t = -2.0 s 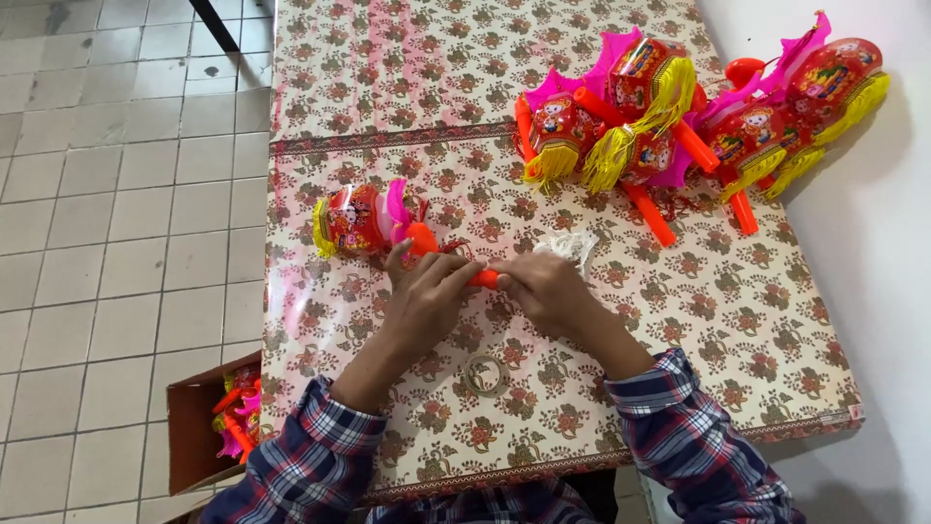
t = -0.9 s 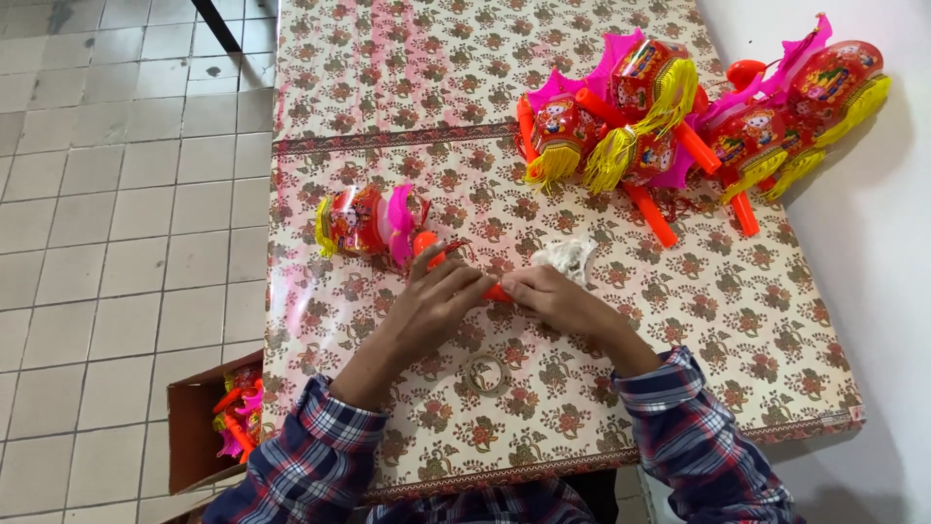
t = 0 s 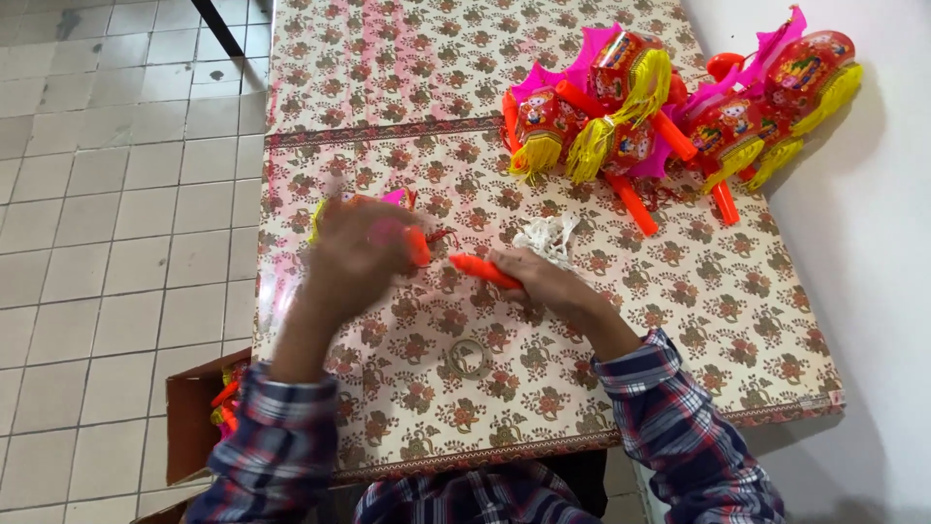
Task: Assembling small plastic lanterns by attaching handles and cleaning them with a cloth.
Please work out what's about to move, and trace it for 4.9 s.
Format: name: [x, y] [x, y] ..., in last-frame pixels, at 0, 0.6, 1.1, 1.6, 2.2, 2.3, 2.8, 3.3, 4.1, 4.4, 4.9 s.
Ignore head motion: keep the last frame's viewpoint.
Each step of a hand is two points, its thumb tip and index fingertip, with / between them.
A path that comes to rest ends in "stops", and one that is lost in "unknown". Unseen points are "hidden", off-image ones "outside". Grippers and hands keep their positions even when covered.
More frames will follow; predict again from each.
red plastic lantern with pink roof and yellow tassel: [364, 223] [412, 221] [439, 235] [442, 236] [361, 202] stops
orange tube lantern handle: [489, 272] [511, 226] [515, 225] [533, 230] [512, 228] [507, 235] [475, 263] [472, 266] stops
left hand: [425, 246]/[415, 242] [387, 202]/[410, 201] [403, 226]/[445, 222] [414, 217]/[433, 212] [366, 204]/[329, 161] [360, 200]/[333, 159] [463, 267]/[463, 255] [461, 270]/[459, 256] [467, 278]/[456, 261] stops
right hand: [492, 254]/[481, 293] [522, 219]/[507, 215] [526, 224]/[507, 216] [552, 209]/[516, 234] [509, 232]/[507, 224] [506, 238]/[503, 232] [474, 272]/[476, 259] [474, 271]/[464, 269] [473, 286]/[475, 264] [468, 283]/[462, 282] [466, 280]/[462, 268]

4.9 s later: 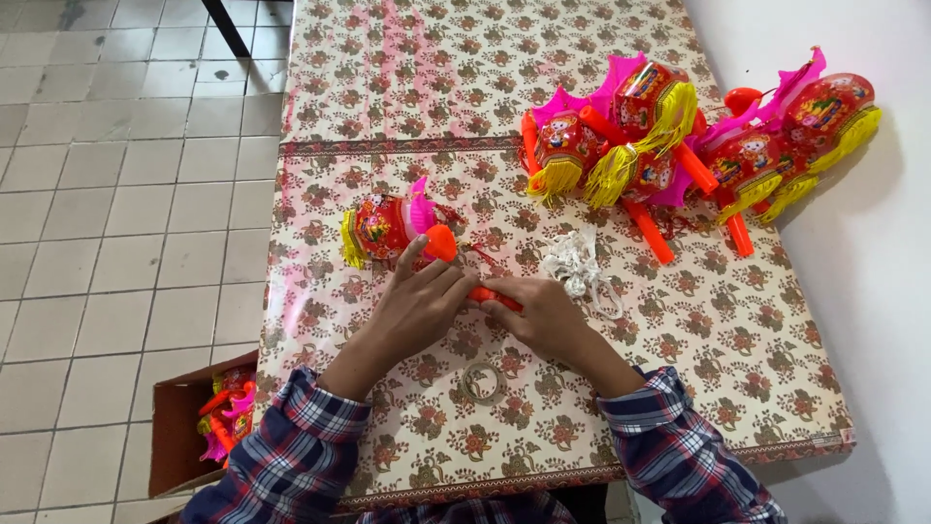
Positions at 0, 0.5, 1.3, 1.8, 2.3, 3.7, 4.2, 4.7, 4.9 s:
orange tube lantern handle: [486, 294] [484, 289] [492, 290] [478, 280] [472, 281] [459, 292] [432, 277] [451, 279] [463, 300]
blue and white battery: hidden hidden [504, 295] [542, 302] [481, 372] [468, 380] stops
left hand: [479, 301]/[470, 283] [478, 296]/[473, 279] [495, 300]/[502, 273] [485, 292]/[483, 274] [468, 294]/[485, 265] [459, 293]/[463, 291] [432, 275]/[444, 274] [468, 288]/[463, 270] [473, 285]/[477, 277]
right hand: [482, 303]/[478, 290] [487, 298]/[485, 283] [492, 305]/[504, 280] [545, 299]/[555, 285] [482, 404]/[474, 403] [485, 418]/[488, 400] [483, 407]/[477, 384] [474, 297]/[472, 278] [491, 260]/[489, 245]

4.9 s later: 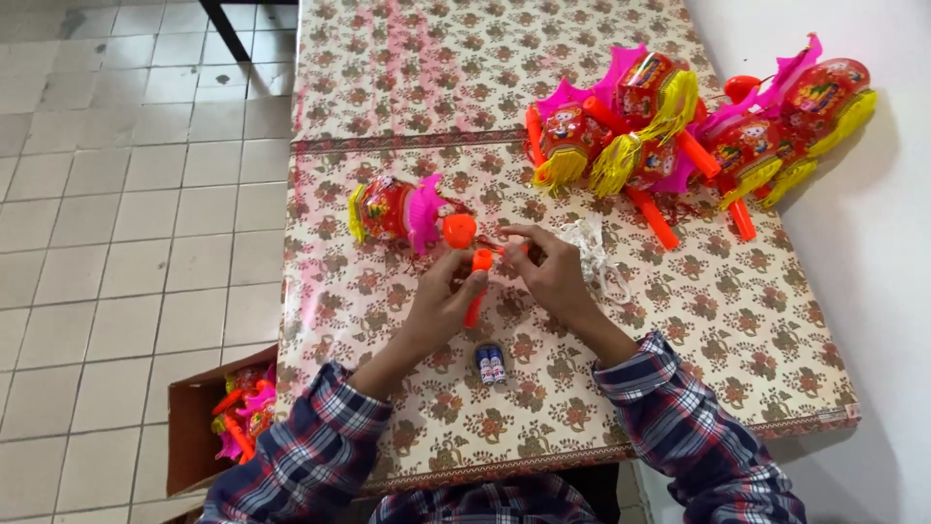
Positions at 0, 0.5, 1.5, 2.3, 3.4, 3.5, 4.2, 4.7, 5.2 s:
red plastic lantern with pink roof and yellow tassel: [393, 210] [463, 223] [495, 221] stops
left hand: [486, 271]/[490, 265] [499, 294]/[502, 284] [485, 299]/[481, 278] [477, 294]/[460, 280] [478, 289]/[468, 283] [478, 290]/[469, 279] [483, 297]/[460, 273] [478, 291]/[465, 272] [492, 299]/[479, 263]
right hand: [503, 247]/[500, 233] [581, 209]/[604, 199] [504, 278]/[504, 270] [503, 283]/[506, 268] [497, 281]/[502, 262] [498, 283]/[503, 262] stops

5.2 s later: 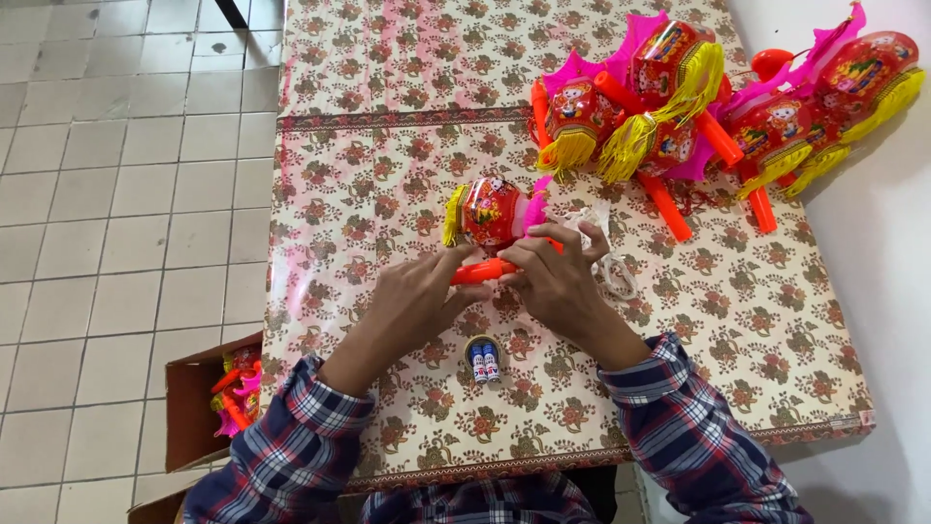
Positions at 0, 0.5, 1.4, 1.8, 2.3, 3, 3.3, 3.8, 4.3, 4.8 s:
red plastic lantern with pink roof and yellow tassel: [492, 211] [493, 215] [513, 233] [491, 264] [443, 228] [477, 255] [485, 261] [493, 260] [504, 269] [491, 258]
orange tube lantern handle: [482, 272] [493, 269] [426, 238] [429, 242] [367, 214] [416, 243] [418, 248] [429, 247] stops
crumpled white cloth: [598, 237] [598, 237] [598, 237] [598, 237] [583, 236] [477, 253] [514, 244] [570, 250] [548, 231] [527, 266]
left hand: [487, 295]/[475, 255] [487, 288]/[476, 268] [405, 235]/[455, 236] [487, 285]/[461, 239] [416, 222]/[395, 211] [471, 250]/[446, 245] [478, 255]/[446, 248] [495, 266]/[458, 240] [501, 284]/[470, 241] [499, 291]/[455, 236]
right hand: [498, 278]/[506, 249] [523, 277]/[517, 250] [512, 252]/[537, 209] [501, 257]/[509, 239] [556, 242]/[563, 214] [472, 289]/[465, 255] [523, 256]/[508, 225] [608, 214]/[586, 225] [543, 233]/[538, 217] [535, 258]/[517, 228]

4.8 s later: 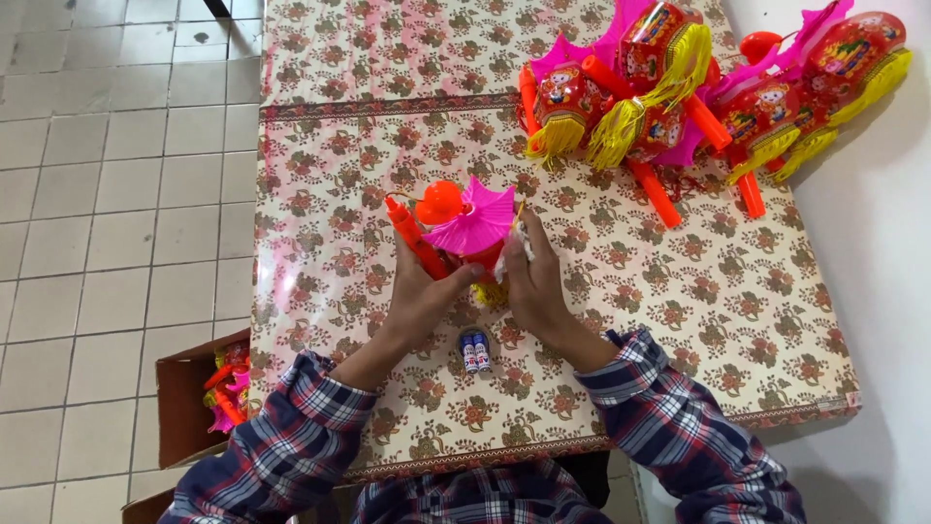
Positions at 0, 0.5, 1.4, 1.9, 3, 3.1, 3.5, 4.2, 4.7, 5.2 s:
red plastic lantern with pink roof and yellow tassel: [477, 245] [477, 244] [474, 236] [458, 218] [473, 234] [480, 236] [483, 234] [462, 226] [472, 239] [479, 233]
orange tube lantern handle: [416, 240] [408, 233] [392, 220] [381, 222] [400, 236] [407, 237] [406, 233] [401, 231] [408, 231] [412, 232]
crumpled white cloth: [512, 250] [519, 242] [537, 214] [499, 281] [514, 252] [539, 224] [527, 246] [507, 262] [524, 242] [531, 234]
left hand: [485, 277]/[441, 223] [478, 246]/[456, 228] [462, 251]/[431, 212] [449, 237]/[406, 208] [473, 265]/[426, 223] [481, 268]/[434, 219] [480, 258]/[438, 211] [441, 236]/[426, 213] [476, 262]/[435, 210] [476, 261]/[439, 220]
right hand: [522, 243]/[503, 214] [514, 244]/[501, 227] [545, 222]/[543, 204] [485, 288]/[481, 267] [498, 240]/[504, 227] [525, 218]/[521, 216] [503, 238]/[519, 227] [481, 261]/[495, 241] [498, 250]/[510, 217] [532, 224]/[524, 209]

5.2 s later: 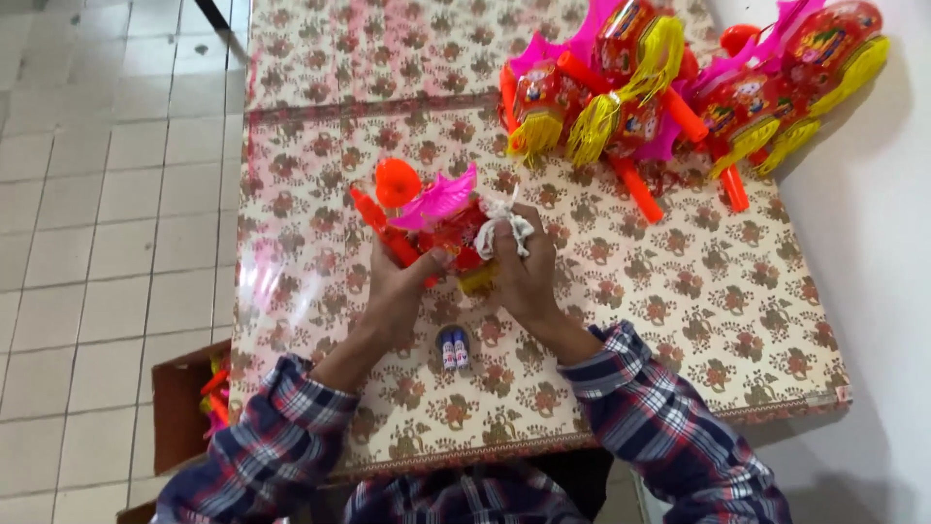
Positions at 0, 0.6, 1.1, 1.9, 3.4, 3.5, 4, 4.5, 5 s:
red plastic lantern with pink roof and yellow tassel: [454, 230] [448, 237] [451, 240] [460, 246] [460, 249] [454, 255] [461, 269] [447, 264] [431, 231]
orange tube lantern handle: [387, 230] [386, 236] [390, 234] [400, 241] [392, 235] [385, 234] [382, 219] [370, 209] [363, 228]
crumpled white cloth: [502, 229] [504, 237] [499, 242] [499, 248] [511, 226] [507, 234] [506, 232] [504, 241] [510, 233]
left hand: [449, 257]/[416, 218] [444, 261]/[415, 211] [463, 274]/[416, 213] [480, 291]/[424, 219] [472, 288]/[422, 213] [469, 301]/[417, 234] [470, 310]/[449, 244] [450, 299]/[425, 247] [425, 257]/[389, 203]
right hand: [506, 219]/[501, 206] [494, 240]/[512, 218] [486, 247]/[489, 216] [469, 257]/[478, 222] [469, 265]/[492, 226] [495, 232]/[466, 233] [498, 236]/[468, 235] [486, 253]/[488, 204] [487, 222]/[481, 234]

